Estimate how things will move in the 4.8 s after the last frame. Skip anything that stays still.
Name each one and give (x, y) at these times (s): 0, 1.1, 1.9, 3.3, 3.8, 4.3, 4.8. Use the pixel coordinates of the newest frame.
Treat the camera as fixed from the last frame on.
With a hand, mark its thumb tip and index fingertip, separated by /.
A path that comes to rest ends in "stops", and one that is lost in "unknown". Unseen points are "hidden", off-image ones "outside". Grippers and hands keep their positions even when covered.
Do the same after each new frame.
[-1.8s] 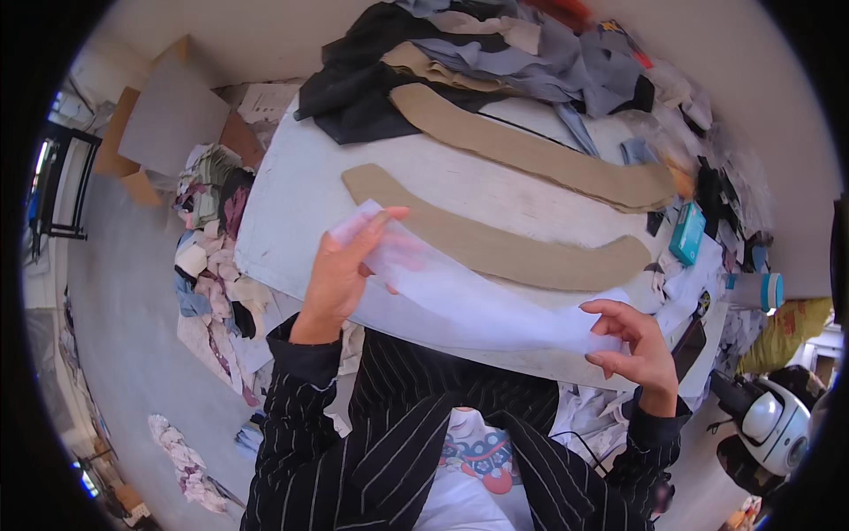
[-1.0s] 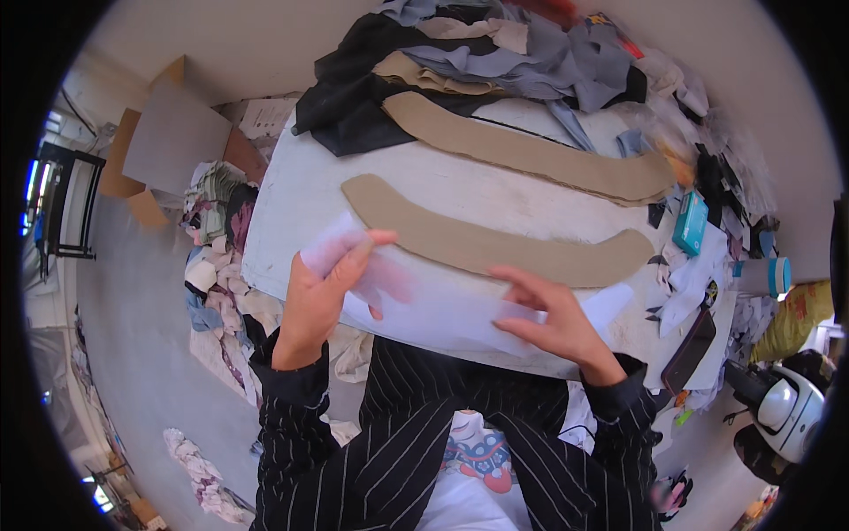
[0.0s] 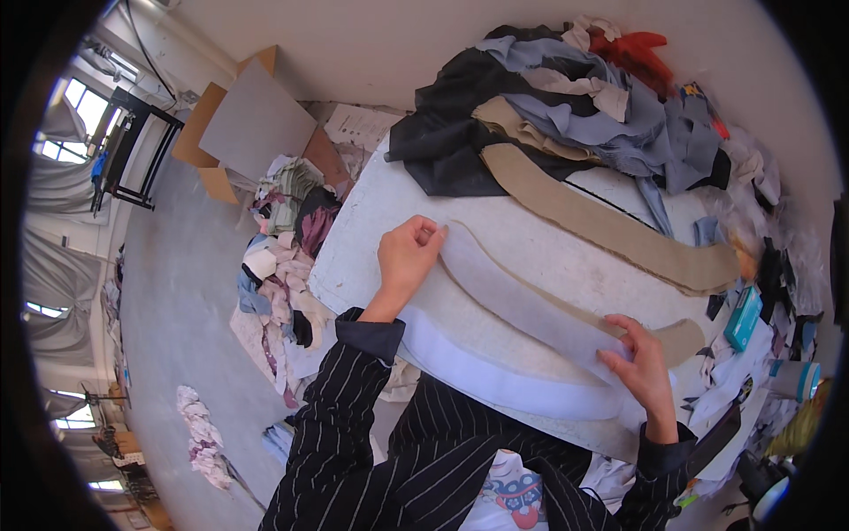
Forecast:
white curved interfacing strip: (533, 313) (582, 328) (600, 335) (557, 327) stops
tan curved fabric strip: (600, 226) (600, 226) (600, 226) (616, 234) (619, 234) (634, 242) (608, 233)
left hand: (442, 231)/(434, 233) (561, 320)/(582, 283) (562, 341)/(583, 297) (570, 333)/(585, 292) (500, 220)/(502, 211) (504, 192)/(507, 185) (531, 174)/(536, 169)
right hand: (602, 360)/(610, 321) (604, 339)/(617, 304) (677, 350)/(696, 316) (520, 173)/(526, 166) (524, 174)/(530, 169) (538, 169)/(538, 162) (668, 276)/(669, 238)

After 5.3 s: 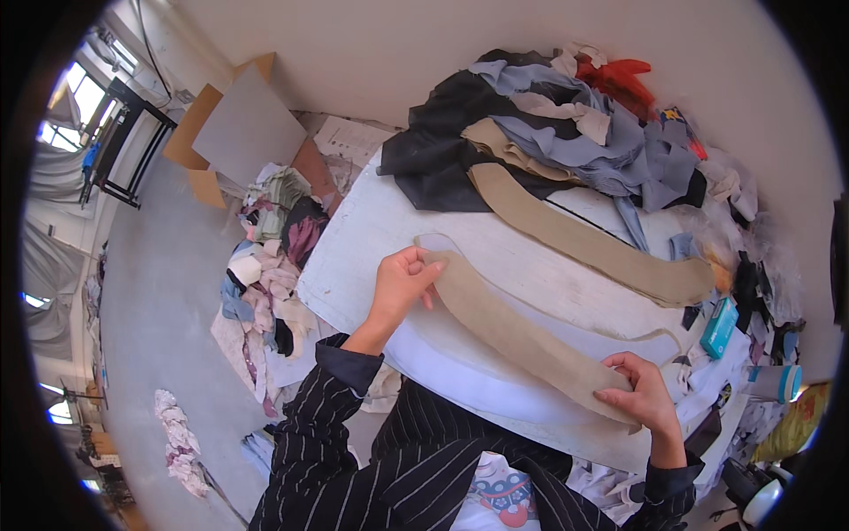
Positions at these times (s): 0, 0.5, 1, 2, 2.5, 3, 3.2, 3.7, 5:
tan curved fabric strip: (524, 342) (519, 327) (535, 338) (550, 341) (539, 331) stops
white curved interfacing strip: (491, 394) (491, 394) (491, 394) (491, 394) (491, 394) (491, 394) (491, 394) (491, 394) (469, 343)
left hand: (440, 261)/(439, 265) (427, 239)/(422, 241) (467, 263)/(475, 235) (519, 308)/(530, 274) (600, 372)/(619, 323) (599, 371)/(619, 331) (596, 370)/(617, 333) (557, 322)/(577, 278) (417, 353)/(417, 334)
right hand: (597, 397)/(603, 371) (575, 374)/(581, 347) (579, 369)/(583, 342) (620, 357)/(628, 329) (615, 360)/(625, 328) (662, 355)/(675, 329) (673, 347)/(686, 330) (615, 356)/(617, 350) (469, 348)/(465, 340)

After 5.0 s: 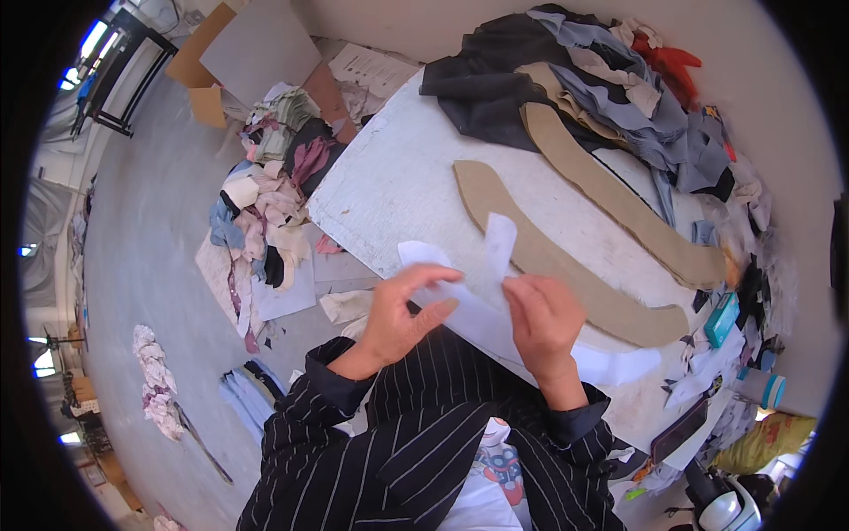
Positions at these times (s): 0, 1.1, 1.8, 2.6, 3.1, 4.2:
white curved interfacing strip: (496, 285) (543, 274) (556, 287) (571, 297) (562, 300) (667, 324)
tan curved fabric strip: (616, 202) (616, 202) (616, 202) (616, 202) (616, 202) (624, 221)
left hand: (450, 289)/(449, 268) (461, 175)/(454, 177) (505, 213)/(514, 175) (567, 300)/(591, 262) unknown
right hand: (508, 289)/(508, 279) (619, 332)/(628, 297) (619, 322)/(629, 288) (645, 329)/(664, 296) (663, 333)/(681, 310) (547, 135)/(552, 132)

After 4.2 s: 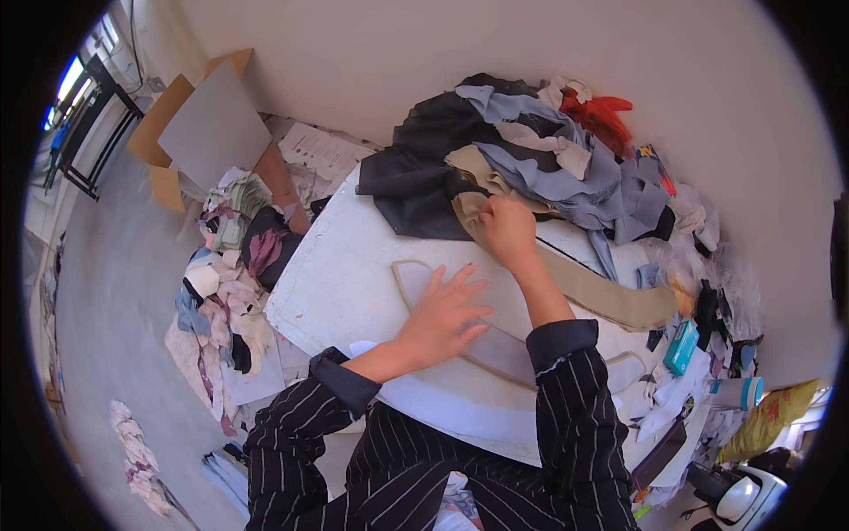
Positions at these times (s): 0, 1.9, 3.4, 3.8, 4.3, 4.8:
tan curved fabric strip: (568, 279) (495, 355) (520, 362) (499, 350) stops
left hand: (479, 332)/(489, 313) (399, 272)/(392, 275) (474, 326)/(485, 294) (547, 385)/(567, 338) (548, 384)/(566, 347) unknown
right hand: (481, 215)/(485, 211) (549, 389)/(551, 359) (566, 373)/(573, 343) (563, 373)/(574, 341) (612, 376)/(626, 345) (632, 369)/(649, 342)

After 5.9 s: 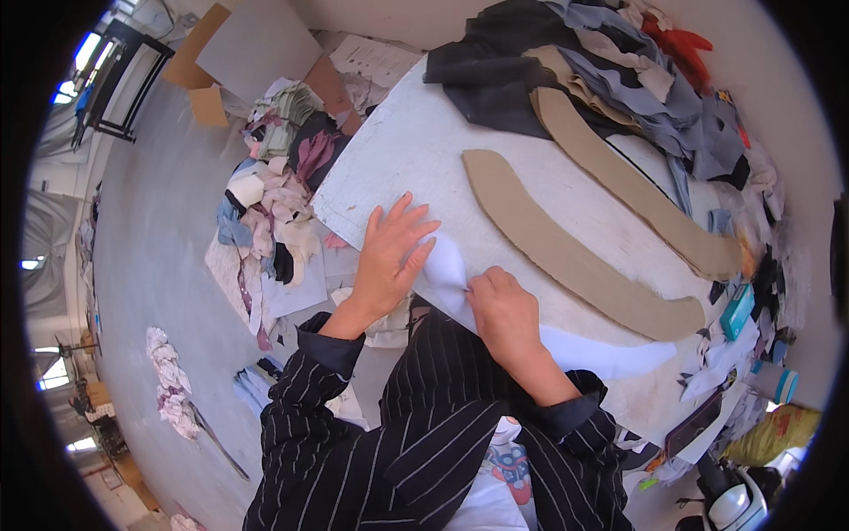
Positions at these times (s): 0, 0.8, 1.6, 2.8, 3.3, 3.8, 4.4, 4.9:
white curved interfacing strip: (544, 342) (551, 302) (558, 303) (570, 279) (588, 291) (588, 291) (583, 293) (680, 318)
left hand: (429, 246)/(436, 224) (455, 276)/(450, 238) (517, 232)/(520, 224) (517, 194)/(525, 162) (583, 277)/(608, 243) (584, 289)/(608, 251) unknown
right hand: (470, 301)/(477, 294) (573, 289)/(576, 275) (644, 363)/(656, 310) (627, 308)/(638, 272) (625, 304)/(639, 269) (675, 318)/(696, 290) (691, 320)/(710, 301) (691, 245)/(692, 241)

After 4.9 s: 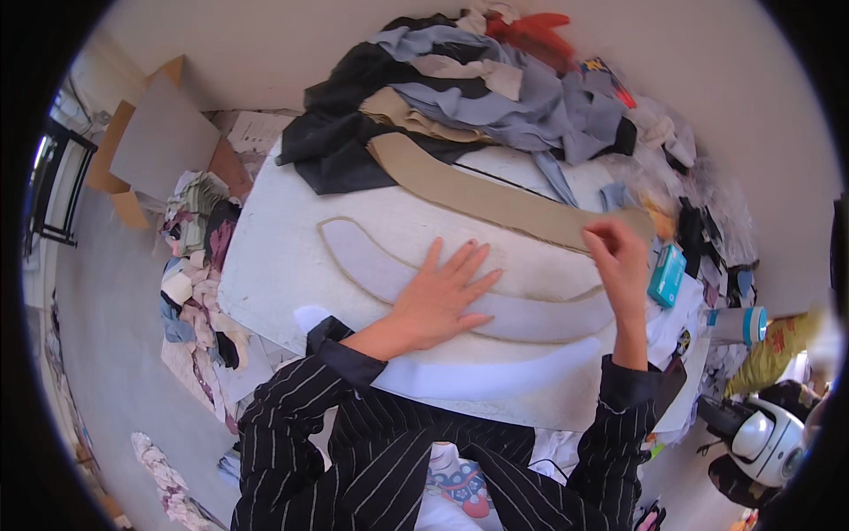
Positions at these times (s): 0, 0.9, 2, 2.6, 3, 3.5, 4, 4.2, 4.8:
tan curved fabric strip: (504, 206) (541, 215) (448, 314) (449, 302) (460, 308) (469, 311) (475, 314) (456, 307) (452, 307)
left hand: (487, 319)/(499, 271) (407, 182)/(421, 184) (346, 238)/(344, 240) (344, 228)/(335, 225) (373, 241)/(377, 212) (451, 286)/(465, 250) (460, 295)/(476, 260) (499, 318)/(516, 274) (534, 331)/(551, 291)
right hand: (586, 236)/(588, 231) (437, 166)/(434, 160) (515, 353)/(514, 320) (513, 331)/(515, 298) (515, 321)/(519, 287) (513, 315)/(519, 281) (549, 320)/(558, 284) (547, 319)/(558, 284) (611, 313)/(622, 281)

